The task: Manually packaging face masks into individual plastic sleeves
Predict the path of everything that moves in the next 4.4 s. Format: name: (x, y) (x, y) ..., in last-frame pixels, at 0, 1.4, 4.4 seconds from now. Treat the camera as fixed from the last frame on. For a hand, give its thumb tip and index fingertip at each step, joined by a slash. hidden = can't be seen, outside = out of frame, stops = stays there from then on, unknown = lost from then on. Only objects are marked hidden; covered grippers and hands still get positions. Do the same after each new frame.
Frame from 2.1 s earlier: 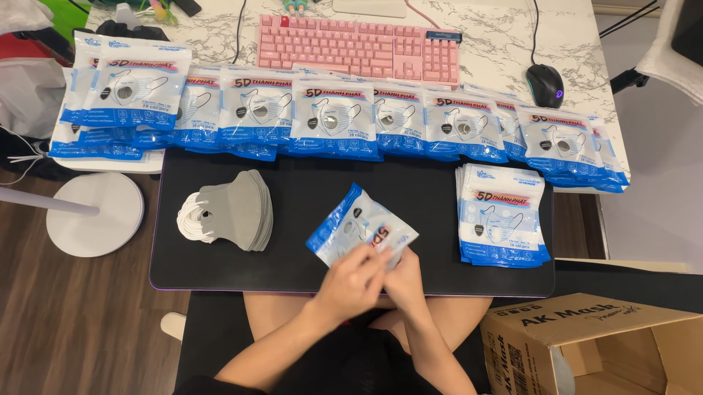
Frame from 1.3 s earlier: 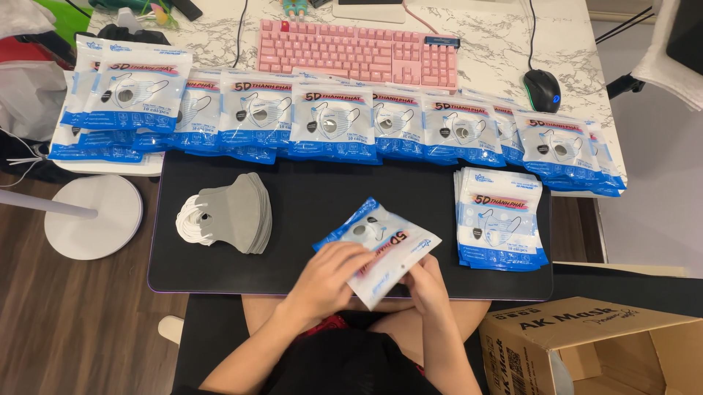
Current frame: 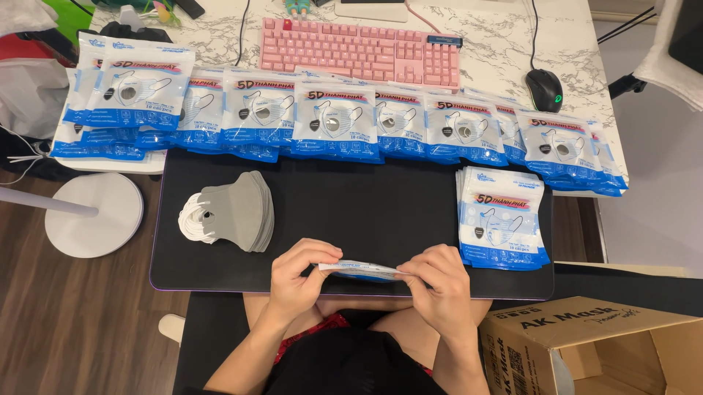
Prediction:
blue and white mask sleeve: (360, 271) (365, 282) (527, 141)
left hand: (334, 259)/(337, 262) (365, 273)/(360, 276) (234, 195)/(227, 188)
right hand: (403, 266)/(399, 273) (368, 278)/(373, 274) unknown

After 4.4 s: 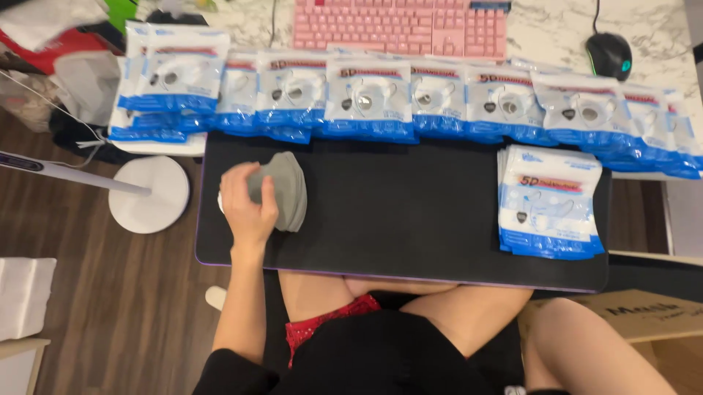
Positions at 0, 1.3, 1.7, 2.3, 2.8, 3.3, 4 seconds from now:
small bunch of grey face masks: (275, 191) (309, 221) (397, 219) stops
left hand: (266, 176)/(259, 169) (301, 209)/(298, 204) (392, 203)/(401, 189) (394, 202)/(395, 184) (264, 179)/(267, 167) stops

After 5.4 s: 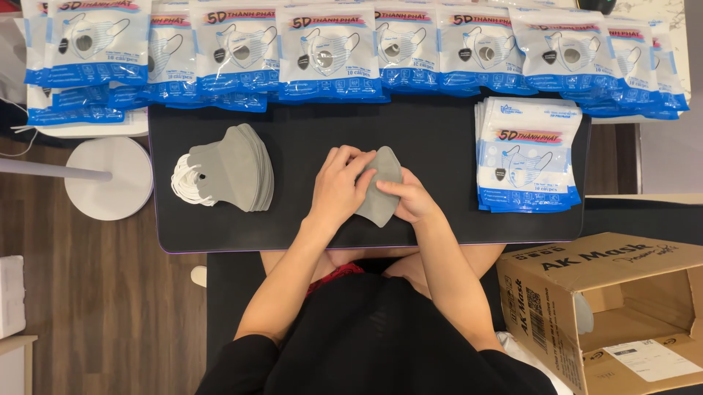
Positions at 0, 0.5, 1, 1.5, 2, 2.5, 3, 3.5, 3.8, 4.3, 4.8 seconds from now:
small bunch of grey face masks: (378, 188) (375, 186) (364, 186) (364, 184) (366, 182) (366, 182) (369, 190) (375, 184) (375, 181) (371, 182) (365, 182)
grey face mask: hidden hidden hidden (233, 171) (234, 169) (225, 170) (361, 194) (374, 184) (374, 181) hidden hidden
left hand: (372, 170)/(373, 155) (370, 169)/(371, 157) (283, 157)/(279, 140) (227, 153)/(219, 136) (233, 151)/(223, 137) (209, 149)/(204, 156) (352, 170)/(355, 159) (369, 159)/(367, 154) (372, 157)/(369, 153) (352, 161)/(357, 146) (220, 149)/(223, 137)
right hand: (380, 184)/(368, 167) (371, 179)/(362, 161) (369, 180)/(360, 155) (368, 181)/(357, 152) (369, 177)/(357, 152) (372, 178)/(359, 156) (377, 179)/(365, 159) (377, 179)/(366, 163) (375, 179)/(368, 163) (374, 179)/(366, 160) (371, 182)/(359, 154)

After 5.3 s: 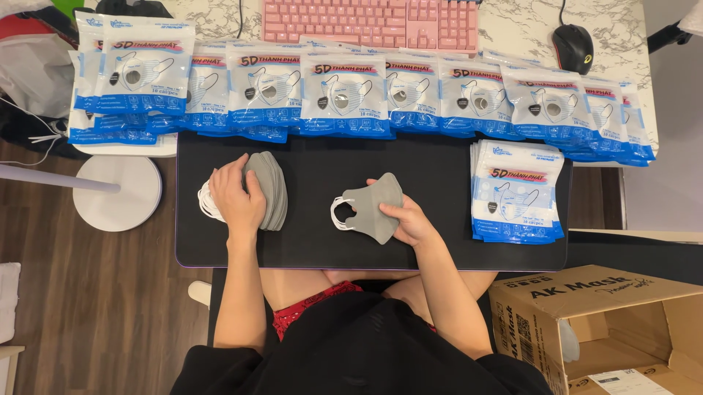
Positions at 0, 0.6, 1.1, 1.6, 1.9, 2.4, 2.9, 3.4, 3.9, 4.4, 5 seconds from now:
grey face mask: (254, 191) (254, 191) (260, 207) (379, 211) (382, 209) (381, 210) hidden hidden hidden hidden hidden
grey face mask: hidden hidden hidden hidden hidden hidden hidden (253, 189) (253, 190) (253, 188) (373, 213)
left hand: (249, 171)/(247, 157) (249, 171)/(245, 163) (241, 192)/(236, 196) (376, 192)/(376, 181) (376, 189)/(378, 181) (380, 191)/(379, 183) (254, 162)/(255, 155) (247, 163)/(249, 160) (247, 164)/(244, 164) (229, 171)/(230, 178) (366, 196)/(367, 181)
right hand: (378, 208)/(368, 183) (378, 210)/(370, 184) (380, 208)/(370, 184) (383, 208)/(375, 193) (396, 194)/(381, 188) (381, 208)/(374, 190) stops

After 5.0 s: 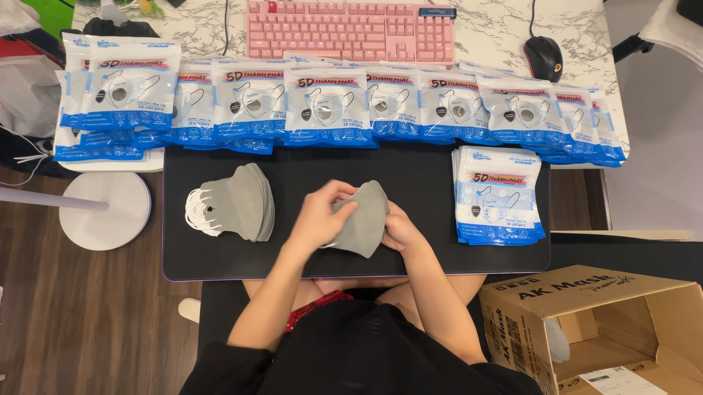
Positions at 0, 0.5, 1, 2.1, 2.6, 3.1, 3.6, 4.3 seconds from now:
left hand: (351, 204)/(351, 189) (360, 199)/(360, 191) (361, 201)/(359, 192) (232, 182)/(231, 174) (234, 182)/(232, 178) (223, 185)/(224, 187) (232, 183)/(227, 187) (220, 183)/(216, 189)
right hand: (368, 217)/(362, 200) (381, 198)/(362, 194) (365, 216)/(360, 198) (360, 219)/(352, 192) stops

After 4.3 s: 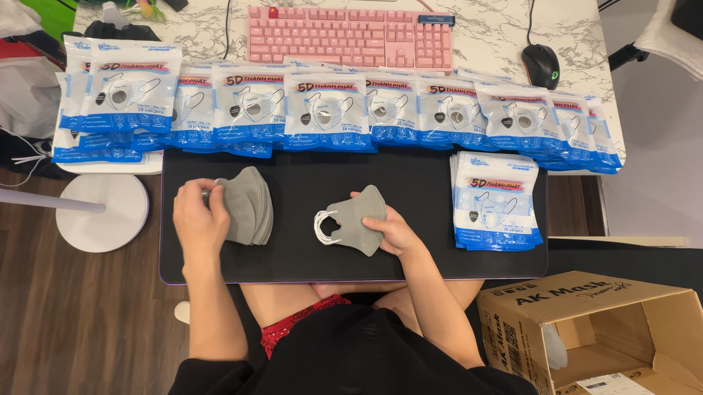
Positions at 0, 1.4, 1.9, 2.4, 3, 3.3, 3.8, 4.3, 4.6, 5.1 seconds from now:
grey face mask: (234, 211) (367, 220) hidden hidden hidden hidden hidden hidden hidden hidden
grey face mask: hidden hidden hidden (244, 204) (244, 204) (245, 204) (247, 212) (360, 222) (365, 222) (367, 222)
left hand: (219, 185)/(215, 191) (362, 204)/(361, 193) (353, 204)/(348, 190) (231, 188)/(234, 174) (244, 184)/(236, 174) (244, 185)/(234, 181) (243, 200)/(231, 204) (356, 205)/(356, 193) stops
right hand: (360, 224)/(352, 196) (365, 221)/(360, 204) (362, 221)/(358, 199) (361, 222)/(355, 197) (362, 223)/(354, 196) (362, 223)/(355, 196) (362, 222)/(355, 197) (365, 222)/(360, 205) (379, 208)/(365, 202) (363, 224)/(360, 204)

